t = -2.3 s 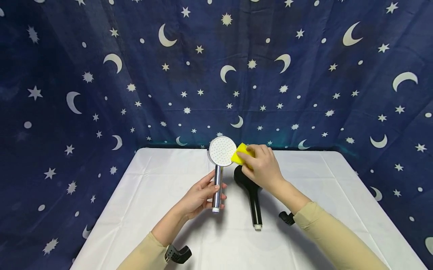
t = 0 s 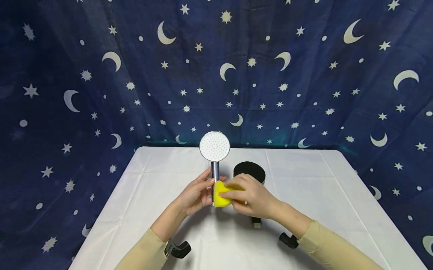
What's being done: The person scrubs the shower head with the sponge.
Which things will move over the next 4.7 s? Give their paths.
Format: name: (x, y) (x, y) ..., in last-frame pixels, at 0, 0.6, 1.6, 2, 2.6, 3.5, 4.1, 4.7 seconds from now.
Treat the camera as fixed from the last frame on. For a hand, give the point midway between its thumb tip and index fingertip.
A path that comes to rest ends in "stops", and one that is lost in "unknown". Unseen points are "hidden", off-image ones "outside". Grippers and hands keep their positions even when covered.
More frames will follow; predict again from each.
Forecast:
chrome shower head: (215, 162) (214, 164) (212, 169) (214, 167) (208, 166) (203, 173) (207, 176) (202, 167)
yellow sponge: (223, 194) (223, 172) (219, 200) (219, 180) (216, 194) (222, 197) (218, 193) (214, 208)
left hand: (217, 172) (217, 173) (215, 175) (218, 176) (211, 170) (202, 172) (203, 170) (197, 160)
right hand: (227, 196) (227, 177) (223, 205) (222, 185) (221, 199) (228, 200) (223, 196) (220, 210)

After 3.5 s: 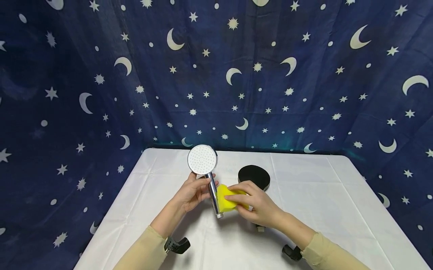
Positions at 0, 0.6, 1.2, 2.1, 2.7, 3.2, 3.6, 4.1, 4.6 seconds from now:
yellow sponge: (227, 199) (223, 195) (218, 209) (218, 204) (218, 180) (217, 200) (217, 186) (216, 192) (215, 213)
left hand: (208, 174) (208, 171) (203, 162) (203, 163) (210, 167) (208, 165) (210, 169) (202, 164) (205, 165)
right hand: (232, 202) (227, 198) (224, 211) (225, 206) (222, 184) (222, 203) (221, 188) (220, 196) (220, 214)

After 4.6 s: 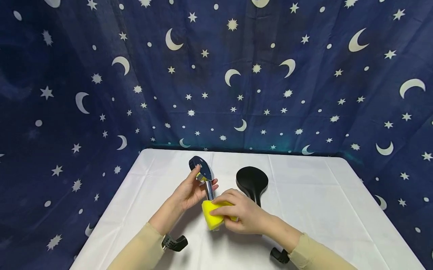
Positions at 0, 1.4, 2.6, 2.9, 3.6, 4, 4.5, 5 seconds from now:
chrome shower head: (208, 182) (212, 177) (214, 182) (216, 183) (217, 181) (211, 181) (214, 175) (210, 176)
yellow sponge: (213, 214) (216, 189) (218, 199) (221, 181) (220, 188) (217, 216) (217, 184) (217, 197)
right hand: (219, 216) (220, 195) (223, 200) (225, 185) (225, 192) (223, 216) (224, 187) (222, 199)

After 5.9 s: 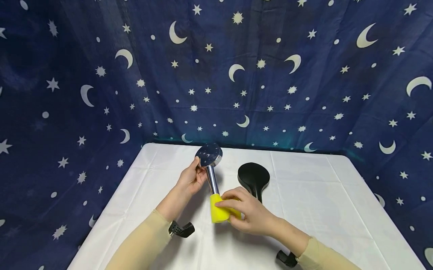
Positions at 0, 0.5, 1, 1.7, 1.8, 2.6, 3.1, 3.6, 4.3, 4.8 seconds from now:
chrome shower head: (210, 170) (216, 177) (220, 182) (220, 184) (221, 185) (221, 192) (222, 192) (216, 181) (215, 183) (214, 185)
yellow sponge: (220, 209) (215, 189) (228, 158) (219, 167) (219, 166) (216, 173) (236, 152) (251, 152) (263, 165) (268, 171)
left hand: (201, 158) (208, 163) (213, 166) (218, 171) (220, 174) (225, 177) (226, 180) (216, 172) (214, 174) (212, 176)
right hand: (225, 210) (218, 192) (231, 160) (223, 167) (222, 167) (220, 176) (238, 156) (255, 154) (268, 167) (272, 173)

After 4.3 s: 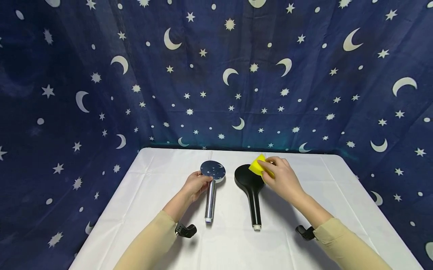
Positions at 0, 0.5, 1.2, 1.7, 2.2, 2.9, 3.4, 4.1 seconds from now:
yellow sponge: (258, 166) (263, 172) (264, 175) (267, 175) (270, 174) (281, 177) (271, 177) (257, 178)
left hand: (210, 176) (208, 178) (207, 180) (200, 165) (223, 175) (255, 198) stops
right hand: (263, 167) (268, 173) (269, 176) (272, 177) (275, 176) (286, 179) (276, 179) (261, 181)

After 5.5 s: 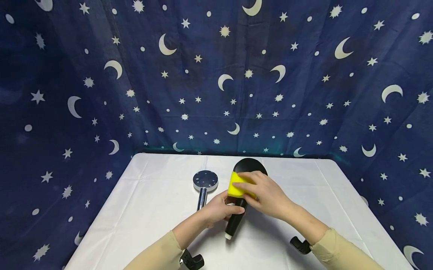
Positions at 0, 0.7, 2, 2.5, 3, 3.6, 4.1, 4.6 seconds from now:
black shower head: (242, 192) (240, 192) (238, 184) (235, 183) (235, 183) (235, 186) (239, 189) (236, 189)
yellow sponge: (237, 185) (238, 188) (249, 176) (251, 168) (258, 161) (257, 161) (256, 154) (233, 175)
left hand: (246, 202) (241, 197) (238, 189) (237, 186) (237, 186) (236, 190) (240, 195) (238, 198)
right hand: (241, 188) (241, 193) (253, 181) (254, 174) (260, 168) (261, 161) (260, 153) (237, 181)

